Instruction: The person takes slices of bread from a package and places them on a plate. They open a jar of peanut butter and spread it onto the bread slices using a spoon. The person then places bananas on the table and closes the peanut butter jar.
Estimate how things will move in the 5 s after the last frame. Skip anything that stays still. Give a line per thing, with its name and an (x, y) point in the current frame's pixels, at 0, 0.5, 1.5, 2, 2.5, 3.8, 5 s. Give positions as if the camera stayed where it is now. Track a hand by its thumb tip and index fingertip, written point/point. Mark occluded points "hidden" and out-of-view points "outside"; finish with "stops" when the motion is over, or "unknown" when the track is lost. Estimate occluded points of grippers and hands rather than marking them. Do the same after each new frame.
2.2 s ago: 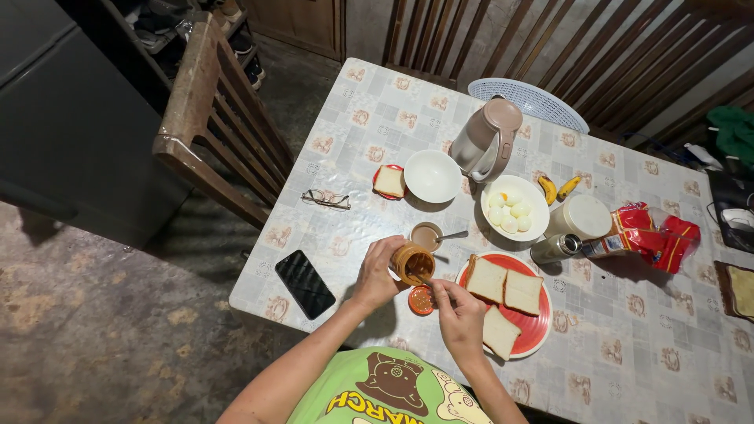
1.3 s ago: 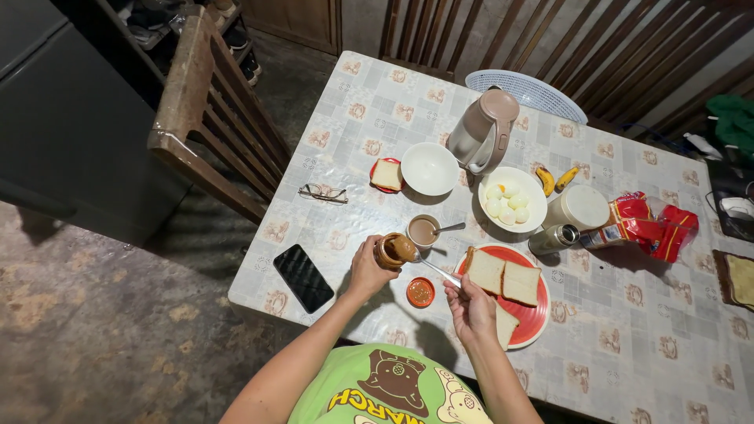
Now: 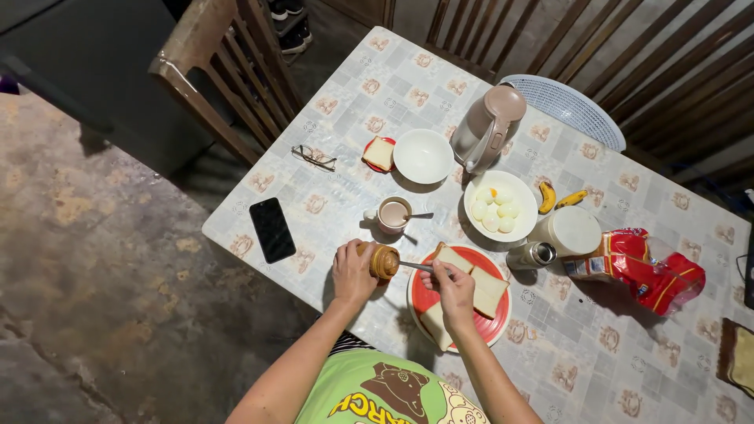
peanut butter jar: (378, 260) (384, 256) (362, 231) stops
metal spreading spoon: (413, 265) (438, 265) (523, 296) (526, 304) (524, 312) (515, 295) (531, 300)
white bread slice: (488, 292) (488, 292) (488, 292) (488, 292) (485, 295) (477, 277) (479, 265)
left hand: (369, 276)/(374, 244) (384, 275)/(374, 242) (388, 282)/(381, 274) (461, 298)/(457, 290) (485, 298)/(475, 283) (472, 264)/(492, 268) (468, 259)/(486, 248)
right hand: (437, 262)/(427, 265) (473, 270)/(459, 271) (559, 323)/(546, 317) (547, 335)/(537, 324) (539, 345)/(531, 332) (527, 311)/(525, 304) (545, 321)/(541, 313)

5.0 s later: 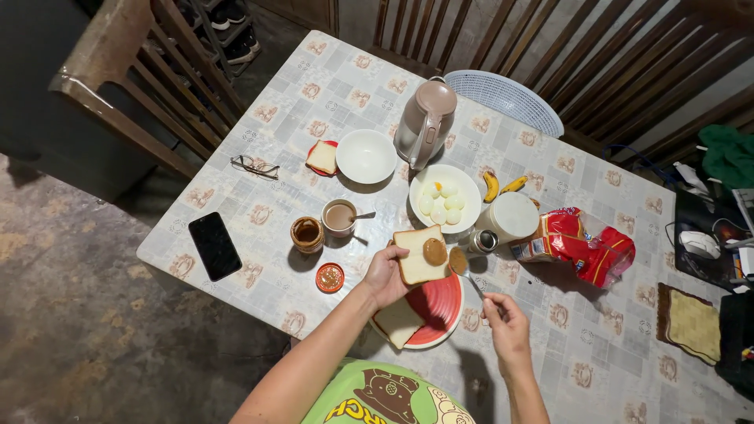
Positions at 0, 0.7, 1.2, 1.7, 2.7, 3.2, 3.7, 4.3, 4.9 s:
metal spreading spoon: (472, 283) (452, 283) (442, 303) (474, 283) (508, 307) (474, 276) (385, 258) (295, 245) (311, 243)
white bread slice: (422, 254) (432, 257) (425, 253) (430, 255) (440, 288) (431, 288) stops
left hand: (405, 250)/(424, 237) (405, 236)/(428, 226) (402, 232)/(415, 220) (400, 234)/(424, 226) (423, 252)/(451, 272) (385, 267)/(379, 255) (323, 244)/(297, 220) (300, 246)/(283, 211) (290, 249)/(284, 211)
right hand: (486, 302)/(482, 294) (467, 305)/(465, 292) (461, 327)/(458, 316) (494, 304)/(491, 293) (528, 337)/(526, 326) (485, 305)/(485, 279) (417, 265)/(411, 257) (304, 259)/(295, 239) (313, 240)/(309, 238)

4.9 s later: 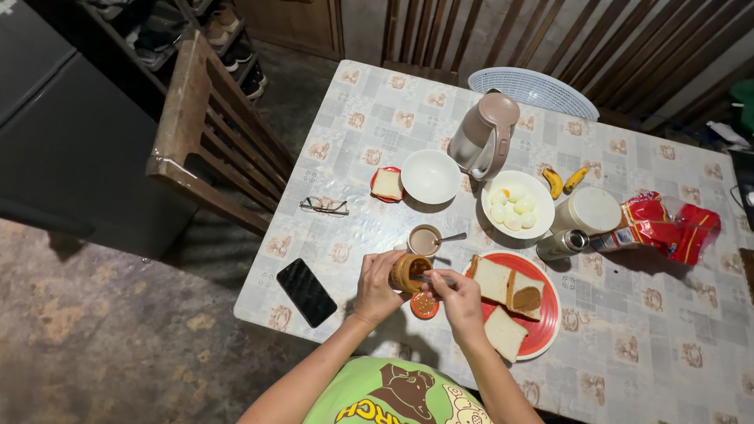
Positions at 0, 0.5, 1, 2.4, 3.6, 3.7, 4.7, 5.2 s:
peanut butter jar: (410, 273) (395, 263) (399, 265) (393, 260) (388, 263) stops
metal spreading spoon: (431, 278) (431, 277) (432, 267) (445, 277) (575, 283) (584, 287) (598, 302) (591, 299)
white bread slice: (525, 296) (525, 296) (525, 296) (525, 296) (525, 296) (525, 296) (546, 295) (541, 295)
left hand: (414, 289)/(404, 252) (399, 277)/(389, 243) (387, 278)/(392, 243) (399, 281)/(387, 246) (463, 313)/(463, 315) (492, 319)/(489, 318) (540, 285)/(536, 298) (537, 281)/(540, 292)
right hand: (434, 275)/(426, 274) (469, 284)/(457, 282) (465, 270)/(455, 267) (482, 284)/(472, 283) (605, 316)/(592, 303) (615, 320)/(602, 307) (633, 330)/(617, 317) (616, 327)/(603, 313)

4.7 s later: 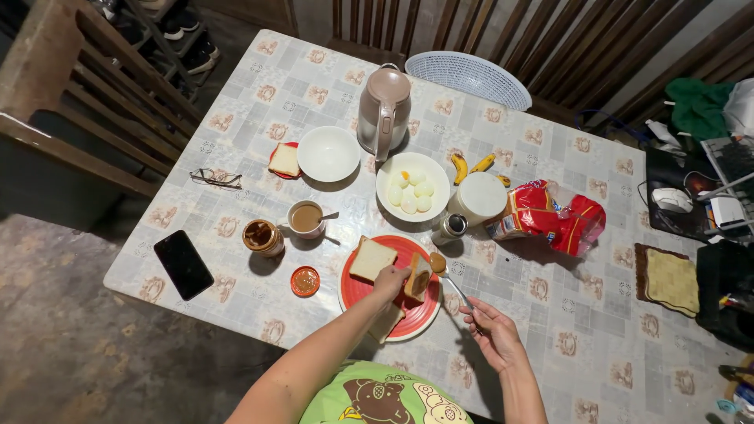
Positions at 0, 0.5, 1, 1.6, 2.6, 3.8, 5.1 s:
metal spreading spoon: (452, 285) (452, 282) (454, 275) (443, 282) (448, 283) (407, 285) (429, 277)
white bread slice: (418, 278) (415, 278) (421, 290) (417, 299) (401, 296) (391, 270) (389, 265)
left hand: (409, 268)/(404, 280) (409, 264)/(412, 274) (405, 266)/(425, 277) (401, 270)/(413, 274) (379, 269)/(403, 277) (364, 253)/(381, 238) (359, 251)/(376, 236)
right hand: (476, 312)/(469, 300) (467, 310)/(461, 296) (474, 279)/(471, 282) (455, 283)/(461, 284) (459, 284)/(460, 282) (418, 309)/(416, 290) (450, 302)/(442, 283)

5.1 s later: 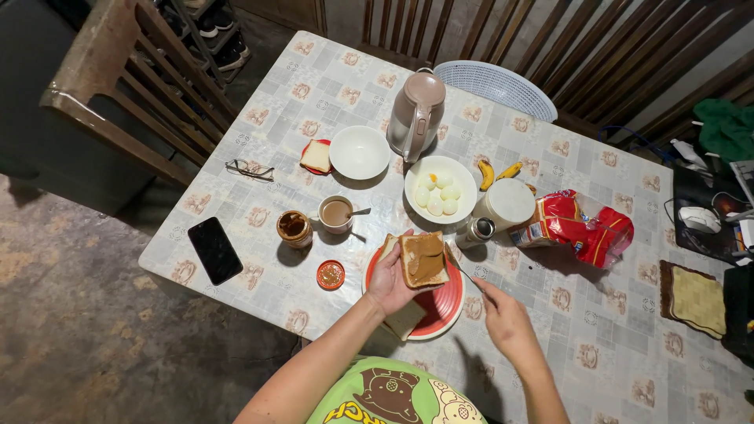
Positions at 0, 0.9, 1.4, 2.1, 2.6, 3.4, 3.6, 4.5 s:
metal spreading spoon: (465, 273) (436, 296) (495, 257) (473, 260) (501, 253) (472, 259) (484, 264) (462, 265)
white bread slice: (424, 259) (429, 256) (432, 256) (435, 268) (429, 258) (418, 244) stops
left hand: (398, 242)/(415, 230) (401, 240)/(418, 226) (398, 232)/(425, 225) (405, 237)/(440, 236) (395, 231)/(432, 227) (380, 219)/(414, 211) stops
right hand: (487, 299)/(478, 279) (461, 339)/(446, 299) (506, 278)/(502, 271) (486, 274)/(484, 265) (513, 270)/(512, 260) (496, 261)/(498, 258) (507, 266)/(509, 261) (486, 278)/(486, 272)

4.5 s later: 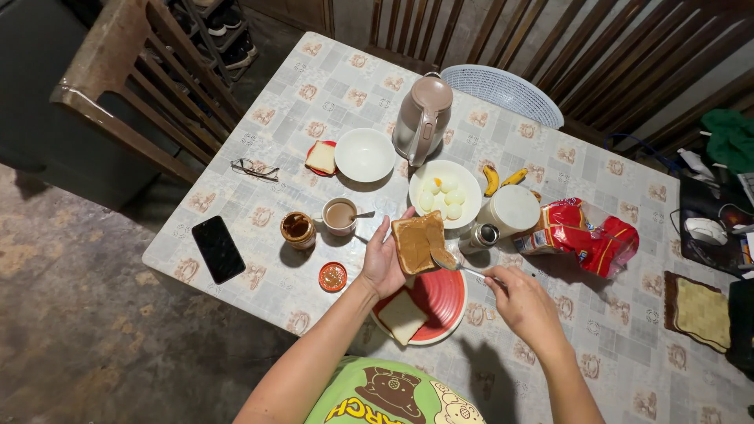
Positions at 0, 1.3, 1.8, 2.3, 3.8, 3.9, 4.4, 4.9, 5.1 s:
metal spreading spoon: (464, 267) (439, 280) (468, 281) (492, 259) (477, 267) (479, 269) (481, 272) (493, 253) (489, 265)
white bread slice: (419, 241) (417, 230) (426, 238) (446, 279) (439, 285) (440, 287) (438, 292) (425, 279) (409, 263)
left hand: (385, 218)/(416, 210) (387, 217)/(404, 201) (387, 215)/(423, 207) (426, 242)/(456, 261) (419, 246)/(452, 264) (421, 247)/(452, 267) (420, 253)/(450, 271) (402, 243)/(439, 254) (383, 234)/(418, 234)
right hand: (488, 280)/(488, 275) (450, 304)/(455, 304) (489, 297)/(479, 295) (505, 255)/(510, 262) (489, 274)/(483, 267) (490, 275)/(484, 268) (489, 276)/(481, 269) (504, 264)/(499, 257) (499, 275)/(492, 271)

